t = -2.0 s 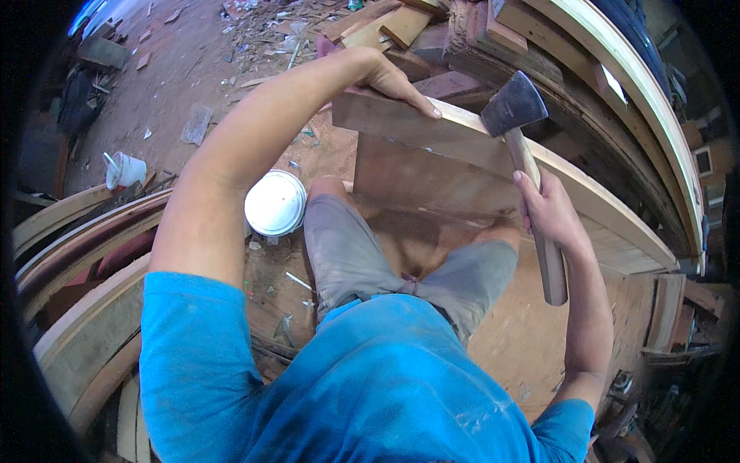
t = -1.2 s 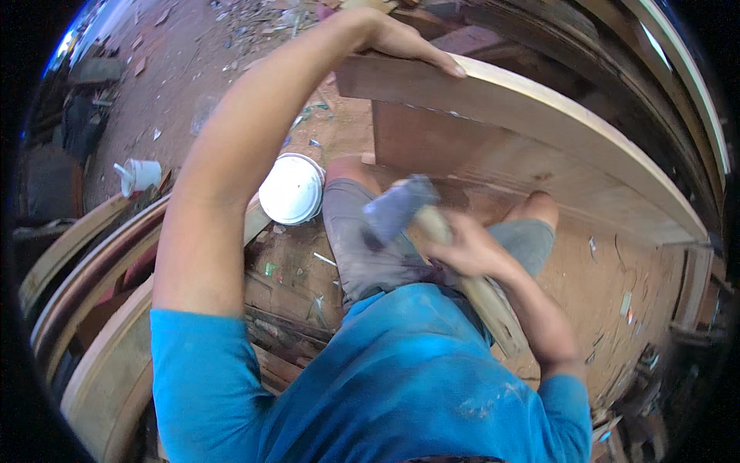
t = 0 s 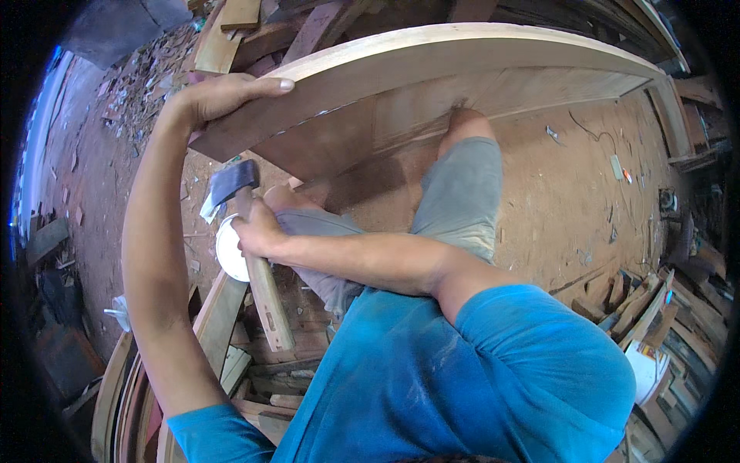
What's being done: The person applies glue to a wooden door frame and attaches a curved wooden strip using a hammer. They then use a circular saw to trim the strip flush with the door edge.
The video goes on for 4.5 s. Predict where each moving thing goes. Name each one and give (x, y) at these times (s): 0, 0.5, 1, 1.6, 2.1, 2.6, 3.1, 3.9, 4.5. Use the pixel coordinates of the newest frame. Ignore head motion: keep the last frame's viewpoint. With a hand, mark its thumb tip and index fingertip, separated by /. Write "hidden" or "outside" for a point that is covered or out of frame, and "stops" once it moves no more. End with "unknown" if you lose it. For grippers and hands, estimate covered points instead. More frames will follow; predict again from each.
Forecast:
wooden-handled hatchet: (252, 237) (242, 300) (241, 250) (279, 234) (276, 242) (269, 242) (266, 233) (482, 120) (568, 43)
narrow wooden panel door: (428, 93) (393, 92) (397, 90) (411, 84) (408, 85) (417, 83) (422, 83) (510, 86) (470, 97)
left hand: (288, 86)/(271, 104) (286, 86)/(267, 97) (289, 76)/(269, 90) (276, 84)/(264, 97) (270, 84)/(259, 93) (276, 80)/(263, 94) (275, 88)/(264, 103) (274, 108)/(261, 102) (268, 126)/(260, 108)
right hand: (232, 222)/(244, 214) (220, 301)/(226, 301) (222, 243)/(220, 247) (267, 216)/(275, 211) (259, 234)/(260, 237) (253, 232)/(255, 233) (249, 221)/(254, 216) (486, 166)/(503, 136) (568, 69)/(577, 51)

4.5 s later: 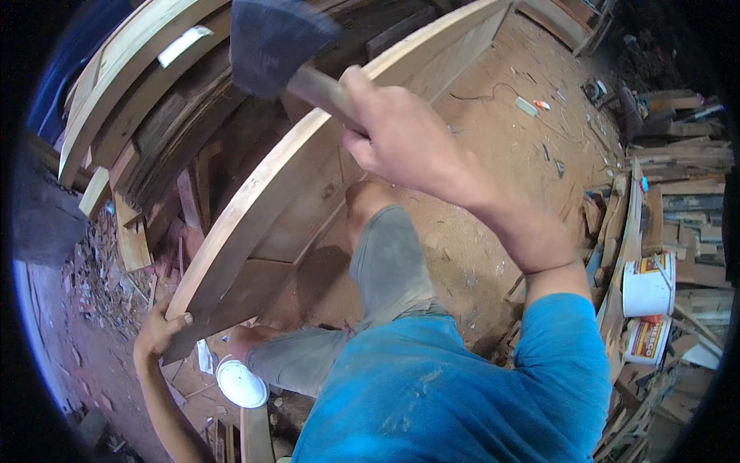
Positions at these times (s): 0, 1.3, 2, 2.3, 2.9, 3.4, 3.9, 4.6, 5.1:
wooden-handled hatchet: (341, 102) (486, 130) (475, 120) (487, 106) (511, 39) (499, 33) (448, 110) outside hidden
narrow wooden panel door: (324, 185) (403, 119) (399, 115) (402, 113) (397, 108) (392, 117) (378, 110) (404, 83) (423, 81)
left hand: (190, 321)/(183, 298) (323, 123)/(287, 97) (317, 122)/(281, 99) (321, 124)/(285, 97) (323, 132)/(296, 114) (336, 130)/(311, 116) (323, 126)/(297, 112) (333, 151)/(313, 136) (342, 172)/(320, 163)
right hand: (357, 130)/(357, 99) (490, 109)/(488, 117) (476, 102)/(474, 107) (490, 90)/(489, 95) outside (467, 15)/(473, 16) (432, 114)/(432, 118) outside unknown

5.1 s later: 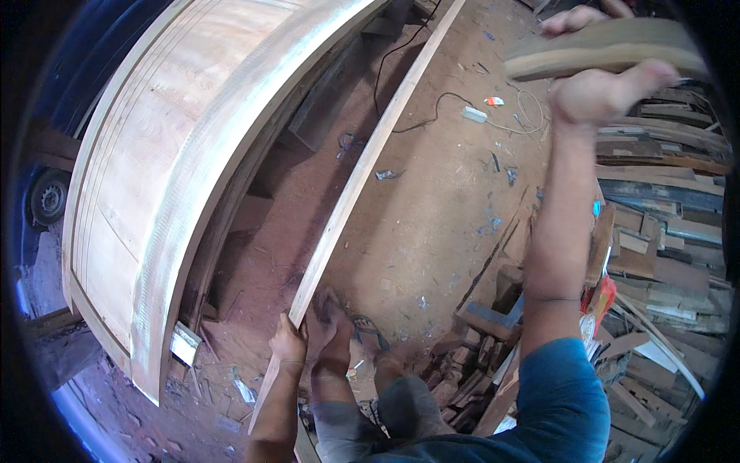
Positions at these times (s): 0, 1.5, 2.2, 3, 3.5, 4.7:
wooden-handled hatchet: (624, 49) (478, 31) (477, 50) (485, 188) (493, 204) (571, 153)
narrow wooden panel door: (347, 203) (407, 93) (402, 78) (378, 92) (398, 59) (398, 59)
left hand: (303, 322)/(287, 320) (403, 119)/(386, 112) (386, 116)/(366, 110) (353, 94)/(329, 92) (339, 132)/(324, 126) outside
right hand: (640, 67)/(564, 10) (467, 43)/(472, 60) (470, 57)/(465, 77) (477, 189)/(478, 207) (483, 210)/(485, 225) (565, 163)/(568, 184)

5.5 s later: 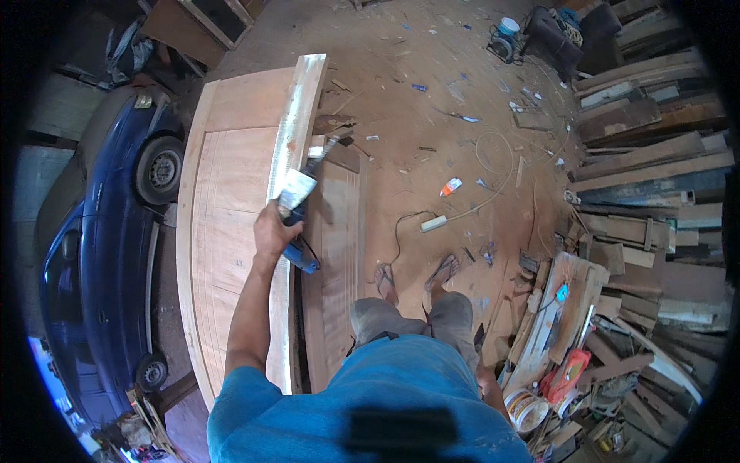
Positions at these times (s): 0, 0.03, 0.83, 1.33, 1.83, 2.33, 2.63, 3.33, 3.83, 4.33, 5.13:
wooden-handled hatchet: (480, 353) (481, 350) (526, 235) (508, 206) (545, 257) (564, 271) (559, 266) stops
narrow wooden panel door: (333, 260) (333, 260) (333, 260) (333, 260) (333, 260) (333, 260) (333, 260) (333, 260) (333, 260) (333, 260) (345, 275)
metal putty knife: (289, 199) (296, 200) (199, 203) (206, 178) (435, 137) (523, 199) (560, 217) (537, 233) (523, 243) (460, 162) hidden
blue corded electric drill: (296, 226) (299, 228) (237, 218) (242, 218) (248, 201) stops
left hand: (299, 224)/(279, 208) (304, 224)/(286, 207) (233, 202)/(224, 208) (232, 176)/(227, 181) (430, 153)/(419, 155) (515, 211)/(508, 209) (548, 231)/(544, 226) (356, 261)/(344, 262) (334, 295)/(325, 297) (332, 275)/(327, 280) (333, 171)/(323, 175)
right hand: (476, 363)/(476, 372) (478, 361)/(478, 369) (525, 237)/(518, 243) (500, 208)/(501, 223) (540, 256)/(538, 266) (560, 260)/(561, 276) (543, 233)/(537, 233) (583, 302)/(589, 306) (516, 245)/(519, 243) (460, 167)/(460, 162) (331, 139)/(321, 136)

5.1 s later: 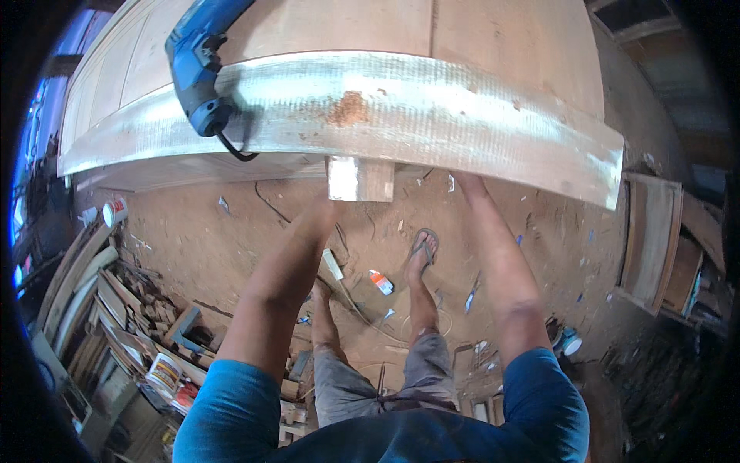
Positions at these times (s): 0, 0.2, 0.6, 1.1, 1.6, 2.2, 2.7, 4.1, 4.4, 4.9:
narrow wooden panel door: (243, 174) (232, 182) (265, 228) (281, 240) (280, 235) (245, 230) (267, 275) (283, 265) (272, 266) (267, 262)
white power strip with cord: (333, 264) (333, 264) (333, 264) (333, 264) (333, 264) (333, 264) (333, 264) (489, 218) (554, 218) (497, 225)
left hand: (370, 159)/(361, 140) (363, 178)/(344, 158) (297, 247)/(296, 243) (319, 278)/(312, 276) (253, 280)/(246, 277) (151, 296)/(160, 289) (234, 325)/(231, 317) (311, 301)/(294, 301) (311, 294)/(292, 294) (274, 286)/(275, 286)
right hand: (436, 146)/(442, 127) (443, 161)/(446, 150) (452, 194)/(449, 199) (419, 175)/(426, 182) (419, 173)/(427, 182) (398, 215)/(394, 224) (404, 245)/(406, 255) (488, 220)/(498, 220) (548, 216)/(556, 224) (412, 260)/(416, 266)

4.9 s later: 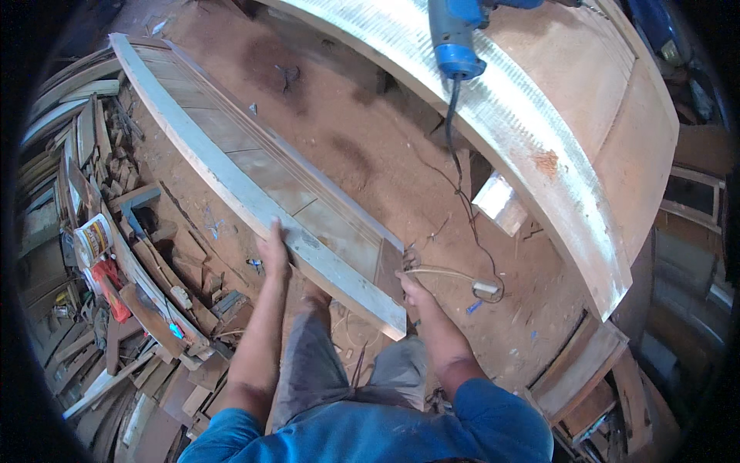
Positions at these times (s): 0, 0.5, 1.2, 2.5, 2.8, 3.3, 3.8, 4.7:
narrow wooden panel door: (266, 191) (261, 196) (290, 144) (311, 88) (304, 79) (312, 91) stops
blue corded electric drill: (462, 17) (462, 17) (462, 17) (462, 17) (462, 17) (489, 7) (473, 113) (477, 282)
left hand: (277, 224)/(273, 223) (267, 219)/(260, 216) (304, 148)/(286, 159) (355, 69)/(329, 79) (364, 68)/(334, 63) (385, 72)/(360, 49) (366, 96)/(337, 80) (361, 86)/(330, 62)
right hand: (398, 273)/(395, 279) (395, 283)/(391, 289) (456, 221)/(451, 220) (515, 194)/(508, 187) (488, 219)/(483, 216) (442, 22)/(522, 4) (458, 236)/(510, 113) (480, 310)/(484, 286)

